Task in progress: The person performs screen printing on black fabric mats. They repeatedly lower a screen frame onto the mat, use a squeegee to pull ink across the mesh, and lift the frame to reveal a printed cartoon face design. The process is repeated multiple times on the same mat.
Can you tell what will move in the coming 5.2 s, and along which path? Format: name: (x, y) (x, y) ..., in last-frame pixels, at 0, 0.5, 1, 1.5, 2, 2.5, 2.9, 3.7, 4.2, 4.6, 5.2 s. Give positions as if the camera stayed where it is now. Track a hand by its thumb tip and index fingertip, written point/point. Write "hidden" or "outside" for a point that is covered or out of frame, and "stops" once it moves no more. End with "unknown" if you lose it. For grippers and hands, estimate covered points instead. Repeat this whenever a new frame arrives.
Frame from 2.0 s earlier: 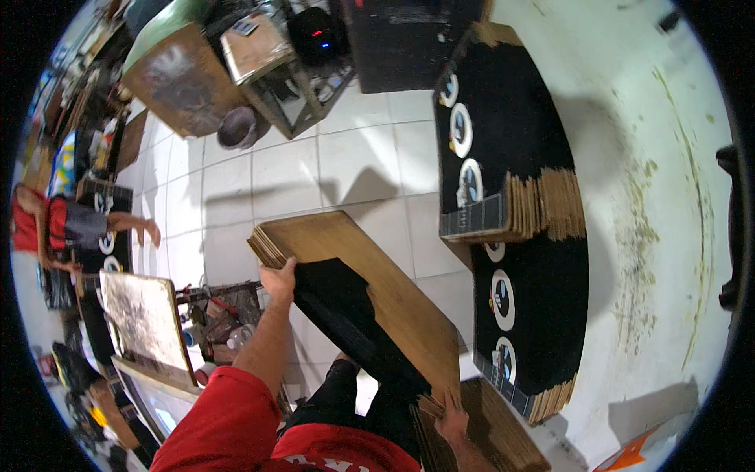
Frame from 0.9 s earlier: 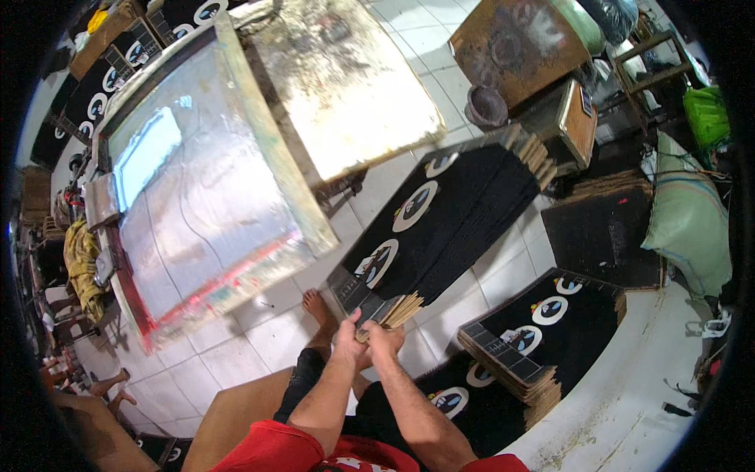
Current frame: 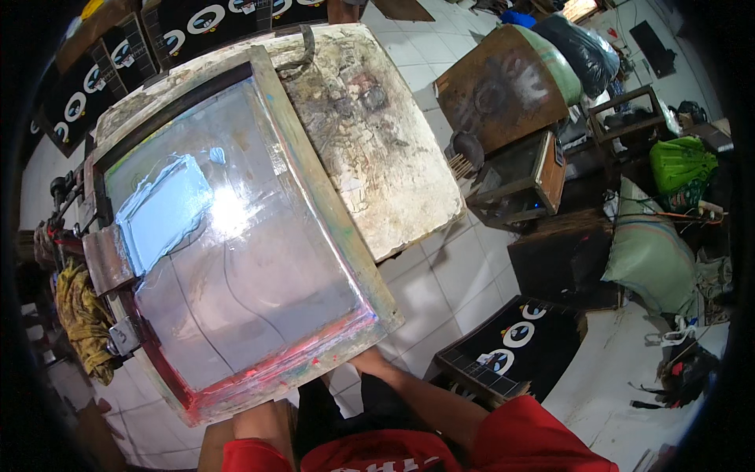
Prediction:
wooden screen printing frame: (230, 242) (230, 242) (230, 242) (230, 242) (230, 242) (230, 242) (210, 232) (49, 279) hidden hidden hidden
board with cartoon-printed black fabric: hidden hidden hidden hidden hidden hidden hidden hidden hidden (374, 250) (406, 283)
dark curved prop strip: (302, 53) (302, 53) (302, 53) (302, 53) (302, 53) (299, 61) (265, 53) hidden hidden hidden hidden
left hand: (264, 339)/(268, 337) (257, 340)/(259, 338) (345, 356)/(324, 353) (426, 272)/(417, 279) (467, 169)/(473, 162) (368, 181)/(348, 196) (330, 209)/(321, 235) (396, 294)/(389, 295) (443, 181)/(440, 194) (453, 197)/(450, 205) (474, 263)/(473, 264)
right hand: (341, 352)/(343, 346) (439, 370)/(442, 364) (497, 275)/(495, 270) (513, 160)/(509, 159) (478, 100)/(472, 97) (306, 65)/(281, 56) (261, 50)/(253, 55) unknown

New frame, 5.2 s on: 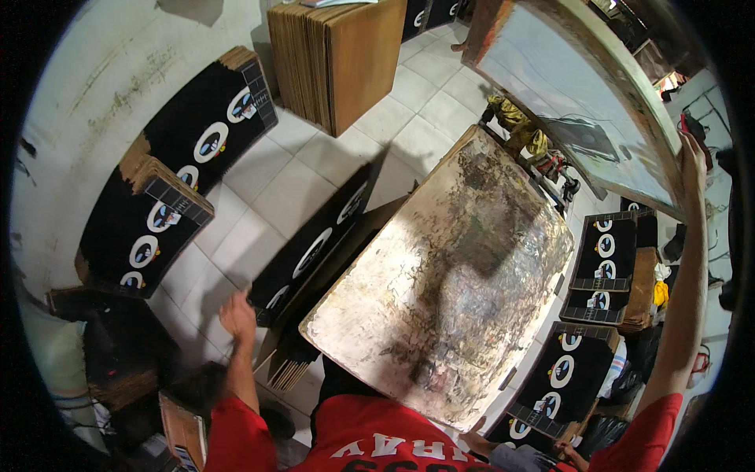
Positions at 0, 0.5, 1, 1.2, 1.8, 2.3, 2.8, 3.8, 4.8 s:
wooden screen printing frame: (584, 100) (558, 92) (552, 95) (562, 107) (563, 102) (560, 96) (519, 179) (469, 206) (469, 205)
small squeegee: (519, 162) (519, 162) (519, 162) (519, 162) (519, 162) (519, 162) (519, 162) (513, 168) (504, 177)
board with cartoon-printed black fabric: (314, 245) (186, 188) (405, 263) (455, 292) (466, 291) (459, 284) (439, 328) stops
left hand: (241, 295)/(240, 294) (24, 234)/(31, 238) (219, 297)/(226, 308) (299, 314)/(289, 303) (310, 313)/(289, 293) (310, 312)/(287, 293) (327, 127)/(355, 131) (340, 227)/(331, 228) (339, 227)/(330, 227)
right hand: (683, 135)/(679, 129) (669, 128)/(669, 130) (667, 141)/(666, 141) (669, 148)/(666, 149) (677, 138)/(671, 142) (681, 137)/(674, 137) (570, 280)/(580, 267) (520, 181)/(520, 165) (513, 187)/(513, 174)

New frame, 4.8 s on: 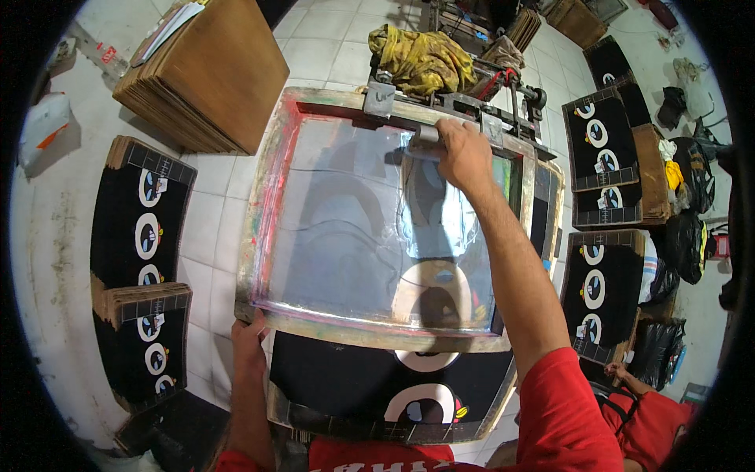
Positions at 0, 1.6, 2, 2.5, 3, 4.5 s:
wooden screen printing frame: (383, 222) (374, 226) (384, 225) (426, 136) outside (516, 14)
small squeegee: (429, 143) (437, 122) (465, 306) (658, 95) hidden hidden
left hand: (259, 308)/(257, 302) (260, 324)/(231, 315) (251, 325)/(224, 311) (232, 305)/(228, 298) (295, 396)/(290, 390) (224, 383)/(227, 388)
right hand: (446, 150)/(440, 133) (448, 137)/(447, 112) (480, 327)/(481, 298) (694, 168)/(717, 135) unknown

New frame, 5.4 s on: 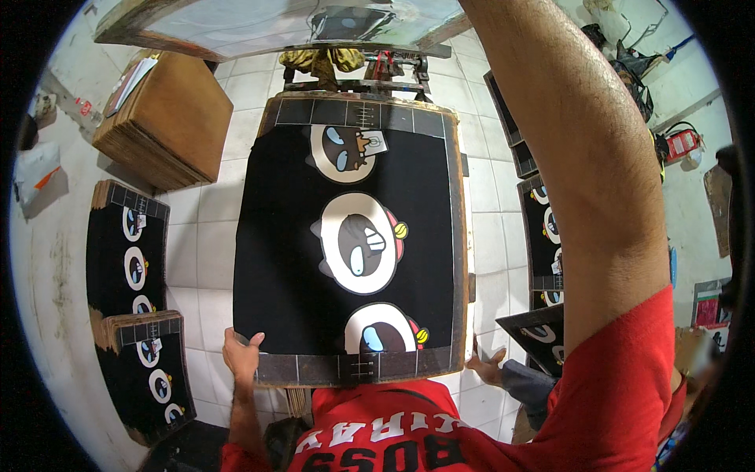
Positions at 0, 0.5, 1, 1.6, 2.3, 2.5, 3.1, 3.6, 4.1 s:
wooden screen printing frame: (295, 21) (291, 41) (298, 17) (315, 182) (315, 187) stops
small squeegee: hidden hidden outside (366, 160) (337, 116) (341, 157) (338, 135) (350, 185) (352, 173)
board with cartoon-printed black fabric: (352, 242) (354, 245) (347, 238) (343, 315) stops
left hand: (261, 337)/(238, 330) (260, 336)/(235, 330) (269, 325)/(240, 318) (207, 261)/(225, 258) (224, 275)/(212, 284) (225, 275)/(213, 283) (226, 274)/(214, 282) (223, 269)/(215, 272) (220, 270)/(218, 272)
right hand: outside outside outside (382, 172)/(377, 153) (346, 123)/(342, 111) (356, 157)/(346, 147) (353, 137)/(345, 127) (365, 190)/(354, 179) (366, 174)/(357, 162)

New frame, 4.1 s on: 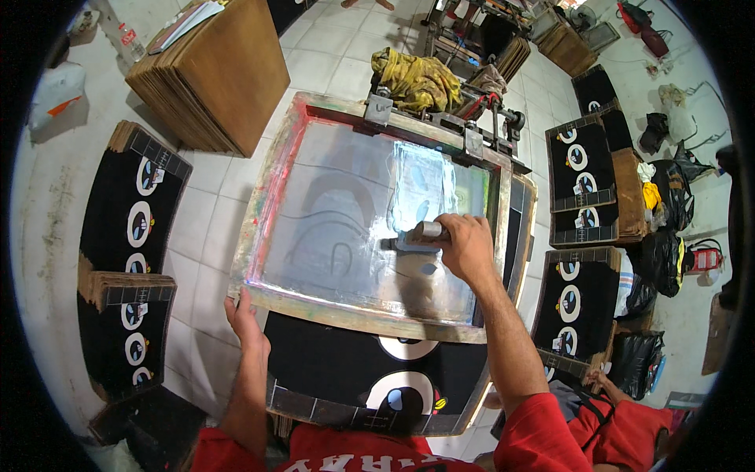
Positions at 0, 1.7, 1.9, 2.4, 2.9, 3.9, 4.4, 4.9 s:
wooden screen printing frame: (369, 221) (502, 44) (506, 31) (482, 39) (470, 28) (482, 35) (496, 36) (499, 46)
small squeegee: (429, 234) hidden hidden outside (614, 9) outside hidden hidden
board with cartoon-printed black fabric: hidden (291, 294) (291, 293) (269, 313) (137, 394) (122, 358) (330, 308) (400, 311)
left hand: (243, 288)/(238, 284) (264, 375)/(270, 377) (284, 405)/(282, 408) (246, 384)/(244, 383) (65, 356)/(68, 359) unknown

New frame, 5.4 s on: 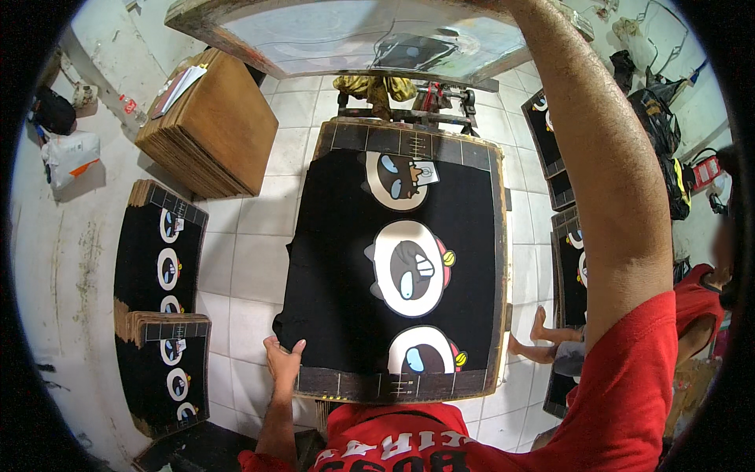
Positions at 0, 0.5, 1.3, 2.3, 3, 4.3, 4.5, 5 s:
wooden screen printing frame: (372, 38) (370, 49) (365, 207) (360, 208) (362, 209) stops
small squeegee: hidden outside (400, 188) (446, 177) (383, 138) (402, 209) (403, 211) (406, 205)
board with cartoon-printed black fabric: (399, 265) (398, 264) (387, 337) stops
left hand: (300, 342)/(277, 338) (296, 317)/(269, 315) (270, 285)/(263, 288) (278, 290)/(255, 290) (277, 291)/(254, 291) (274, 289)/(253, 292) (260, 287)/(260, 286) (251, 287)/(260, 286)
right hand: outside outside (416, 194)/(408, 181) (441, 177)/(455, 177) (394, 141)/(390, 129) (420, 209)/(411, 201) (421, 213)/(410, 204) (421, 204)/(413, 194)

